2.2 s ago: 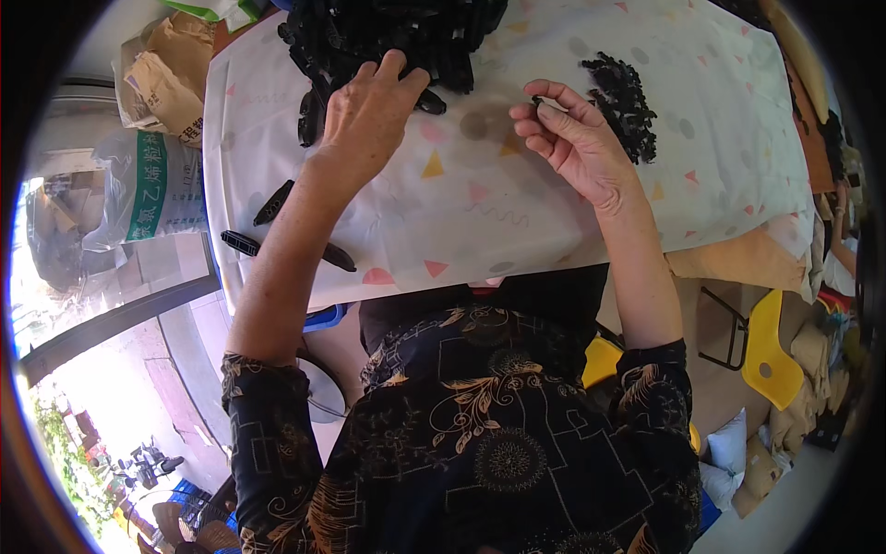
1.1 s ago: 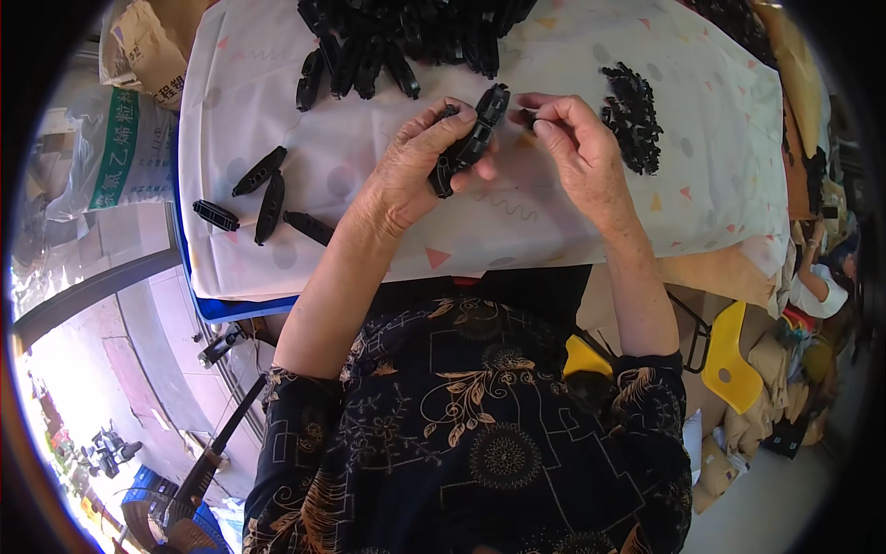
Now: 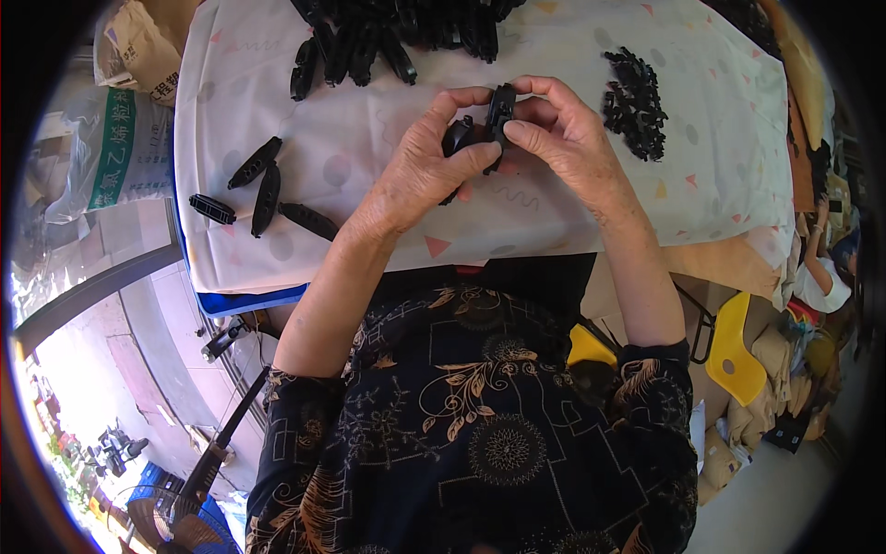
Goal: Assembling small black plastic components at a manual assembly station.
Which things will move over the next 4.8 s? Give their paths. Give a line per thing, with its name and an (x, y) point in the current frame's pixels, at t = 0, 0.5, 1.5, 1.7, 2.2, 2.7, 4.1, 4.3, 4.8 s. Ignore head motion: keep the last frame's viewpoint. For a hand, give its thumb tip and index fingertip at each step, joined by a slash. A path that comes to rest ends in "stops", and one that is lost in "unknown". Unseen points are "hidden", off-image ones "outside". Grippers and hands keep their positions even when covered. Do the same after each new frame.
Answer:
black oblong plastic housing: (255, 162) (255, 162) (236, 123) (217, 110) (209, 100) stops
black oblong plastic housing: (212, 209) (212, 209) (183, 210) stops
black oblong plastic housing: (497, 125) (492, 114) hidden hidden hidden (210, 185) stops
black oblong plastic housing: (303, 69) (303, 69) (303, 69) (303, 69) (304, 69) (303, 67) (496, 208) (499, 210) (513, 163)
left hand: (493, 143)/(490, 105) (499, 159)/(480, 93) (229, 148)/(229, 116) (210, 129)/(201, 102) (298, 67)/(281, 70) (306, 89)/(289, 79) (486, 176)/(518, 181) (494, 187)/(523, 187) (508, 204)/(498, 131)
right hand: (510, 127)/(506, 93) (486, 135)/(474, 100) (640, 118)/(643, 107) (648, 119)/(648, 111) (591, 104)/(604, 98) (560, 117)/(568, 112) (519, 181)/(513, 180) (517, 184)/(510, 182) (515, 189)/(507, 134)

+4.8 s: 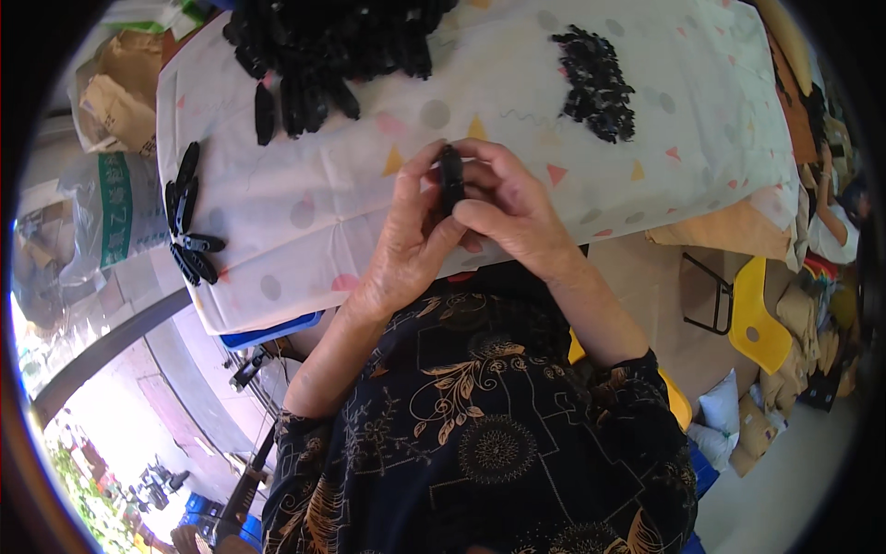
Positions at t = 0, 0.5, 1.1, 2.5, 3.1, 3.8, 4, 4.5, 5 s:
black oblong plastic housing: (451, 180) (462, 191) hidden (403, 171) (410, 179) (398, 192) (289, 209) (219, 259) (219, 259)
black oblong plastic housing: (263, 114) (263, 114) (254, 105) (416, 138) (425, 139) (427, 155) (311, 173) (220, 189) (220, 189)
black oblong plastic housing: hidden hidden hidden (286, 123) (286, 123) (286, 123) (286, 123) (291, 125) (311, 141)
left hand: (466, 216)/(445, 145) (471, 231)/(460, 153) (268, 112)/(250, 109) (443, 173)/(407, 134) (445, 178)/(413, 132) (427, 202)/(417, 149) (312, 207)/(300, 161) (304, 130)/(288, 115) (312, 154)/(306, 129)
right hand: (463, 203)/(453, 147) (463, 216)/(455, 168) (579, 97)/(578, 90) (440, 155)/(442, 154) (439, 155)/(438, 124) (427, 181)/(434, 162) (493, 157)/(496, 133) (567, 100)/(569, 88) (531, 141)/(545, 133)

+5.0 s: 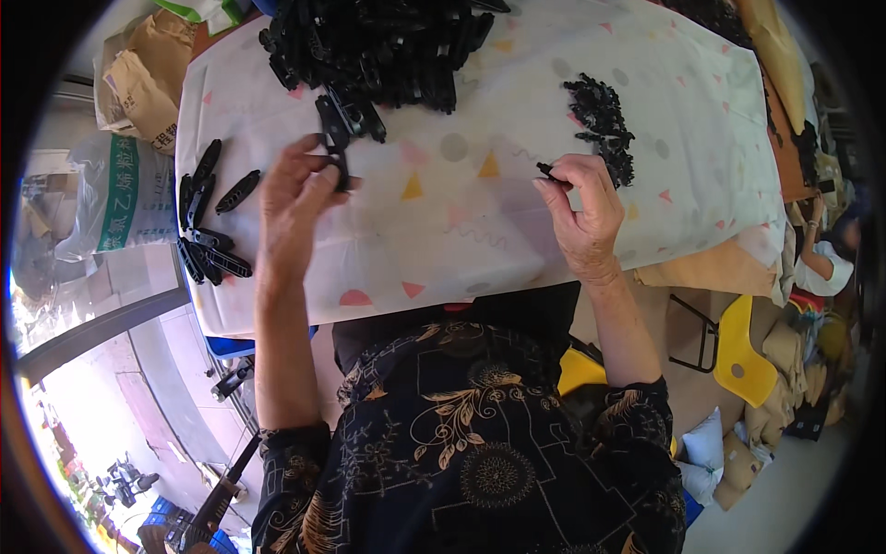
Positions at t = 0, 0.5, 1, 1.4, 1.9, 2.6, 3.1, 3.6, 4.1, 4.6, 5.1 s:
black oblong plastic housing: (336, 159) (510, 189) (517, 221) (513, 245) (505, 234) (548, 198) (525, 231) (379, 228) (257, 213) (293, 194) (275, 208)
small black plastic insert: (547, 170) (551, 191) (534, 205) hidden hidden hidden hidden hidden hidden hidden hidden
left hand: (334, 172)/(329, 147) (500, 217)/(502, 185) (503, 234)/(511, 196) (502, 243)/(524, 217) (496, 224)/(510, 212) (534, 234)/(531, 179) (516, 264)/(526, 201) (391, 233)/(388, 196) (276, 217)/(260, 191) (261, 186)/(279, 157) (275, 198)/(272, 166)
right hand: (541, 180)/(555, 174) (560, 201)/(566, 195) (552, 202)/(549, 199) (533, 225)/(525, 225) (523, 217)/(515, 216) (536, 218)/(524, 185) (510, 248)/(505, 229) (613, 181)/(623, 171) (622, 182)/(629, 177) (614, 155)/(616, 152) (501, 164)/(506, 159)

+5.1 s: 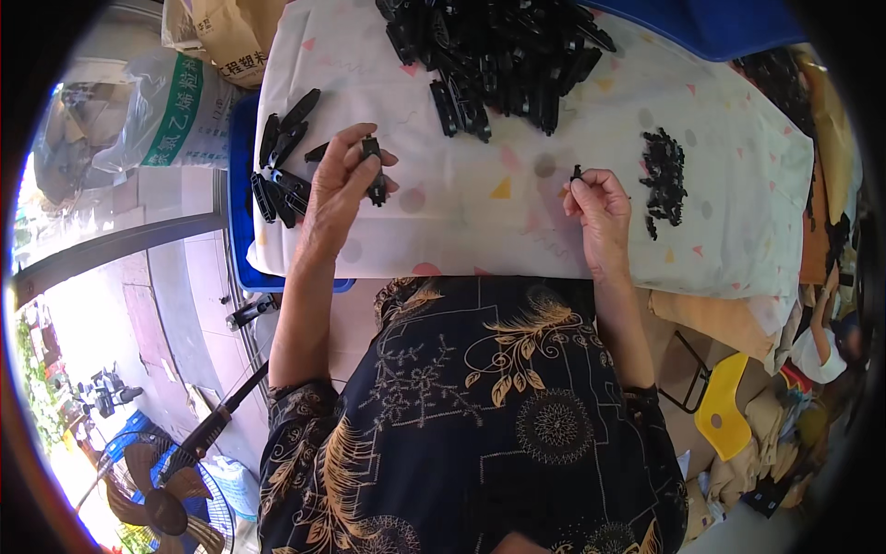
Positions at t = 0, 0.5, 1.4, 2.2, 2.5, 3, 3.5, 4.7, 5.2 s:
black oblong plastic housing: hidden (438, 109) (418, 98) (492, 143) (509, 149) (516, 166) (518, 209) (370, 173) (370, 173)
black oblong plastic housing: hidden hidden hidden hidden hidden hidden hidden (452, 101) (537, 174)
small black plastic insert: (577, 173) (567, 174) (558, 183) (509, 156) hidden hidden hidden hidden hidden
small black plastic insert: hidden hidden hidden hidden hidden hidden hidden (630, 205) (575, 193)
left hand: (375, 161)/(375, 129) (380, 144)/(385, 121) (428, 122)/(401, 106) (494, 177)/(484, 142) (510, 184)/(495, 143) (513, 198)/(504, 165) (518, 240)/(521, 179) (458, 117)/(438, 79) (536, 204)/(530, 157)
right hand: (576, 185)/(580, 181) (567, 184)/(569, 182) (560, 191)/(561, 189) (513, 167)/(511, 163) (522, 168)/(520, 164) (523, 179)/(526, 164) (514, 228)/(518, 210) (632, 216)/(634, 209) (578, 202)/(581, 199)

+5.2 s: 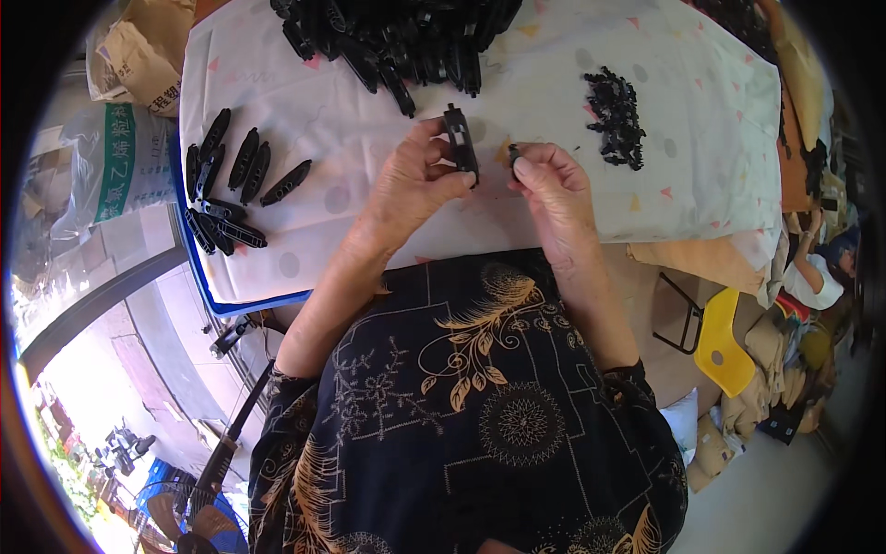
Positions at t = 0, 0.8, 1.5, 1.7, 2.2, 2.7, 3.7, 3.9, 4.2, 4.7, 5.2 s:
black oblong plastic housing: (460, 143) (477, 147) (425, 170) (383, 166) (355, 157) stops
black oblong plastic housing: hidden hidden hidden hidden hidden (471, 115) (476, 158) (476, 164) (472, 180) (488, 145) (499, 158)
left hand: (471, 174)/(459, 124) (480, 186)/(468, 130) (406, 199)/(428, 140) (386, 161)/(393, 124) (449, 84)/(444, 65) (457, 106)/(460, 101) (473, 145)/(479, 144) (477, 152)/(482, 151) (478, 158)/(482, 155) (495, 179)/(485, 125) (500, 194)/(504, 133)
right hand: (519, 164)/(522, 159) (489, 165)/(488, 147) (546, 171)/(554, 154) (609, 146)/(621, 144) (603, 145)/(617, 141) (566, 129)/(568, 124) (500, 171)/(501, 165) (499, 173)/(501, 166) (499, 171)/(497, 158) (496, 160)/(487, 127) (501, 178)/(496, 149)

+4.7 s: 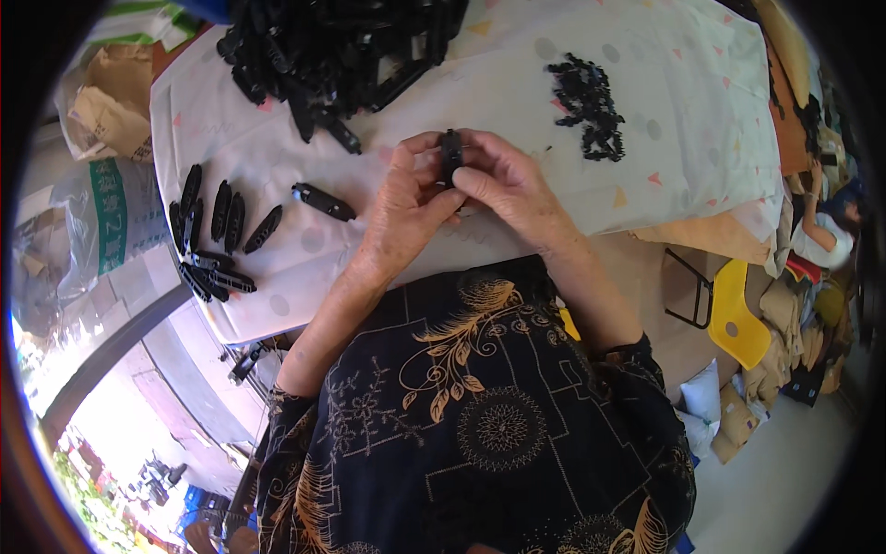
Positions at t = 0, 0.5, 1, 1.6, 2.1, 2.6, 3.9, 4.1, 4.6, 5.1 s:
black oblong plastic housing: (451, 158) (463, 169) (403, 195) (328, 233) stops
black oblong plastic housing: (339, 132) (339, 132) (339, 132) (356, 124) (389, 154) (429, 171) (440, 163) (445, 166) (444, 206) (399, 211)
left hand: (462, 192)/(445, 138) (470, 206)/(464, 144) (336, 193)/(332, 177) (339, 137)/(338, 121) (407, 170)/(396, 150) (444, 182)/(439, 164) (451, 199)/(435, 147) (452, 203)/(431, 139) (458, 228)/(465, 179) (394, 102)/(401, 85)
right hand: (458, 175)/(447, 140) (466, 192)/(459, 162) (609, 139)/(606, 124) (593, 92)/(593, 84) (577, 140)/(583, 130) (559, 124)/(550, 106) (447, 180)/(447, 163) (440, 189)/(435, 155) (462, 214)/(453, 193) (556, 130)/(557, 118)

